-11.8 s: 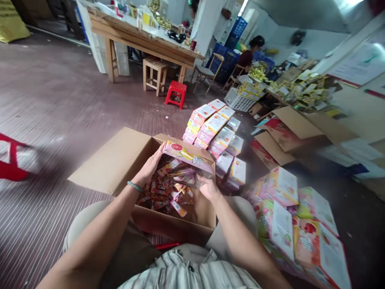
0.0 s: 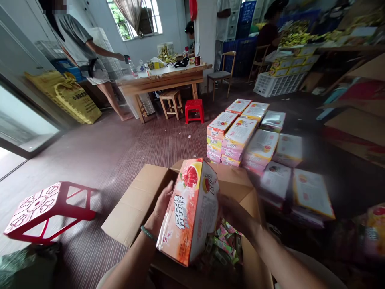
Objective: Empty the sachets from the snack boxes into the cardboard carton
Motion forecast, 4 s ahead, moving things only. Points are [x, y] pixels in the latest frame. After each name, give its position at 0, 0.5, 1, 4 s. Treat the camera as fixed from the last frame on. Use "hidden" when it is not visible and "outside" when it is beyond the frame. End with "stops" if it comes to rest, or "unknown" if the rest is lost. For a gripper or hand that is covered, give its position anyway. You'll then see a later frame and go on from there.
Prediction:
orange snack box with red fruit picture: [189, 210] [197, 213] [203, 215] outside

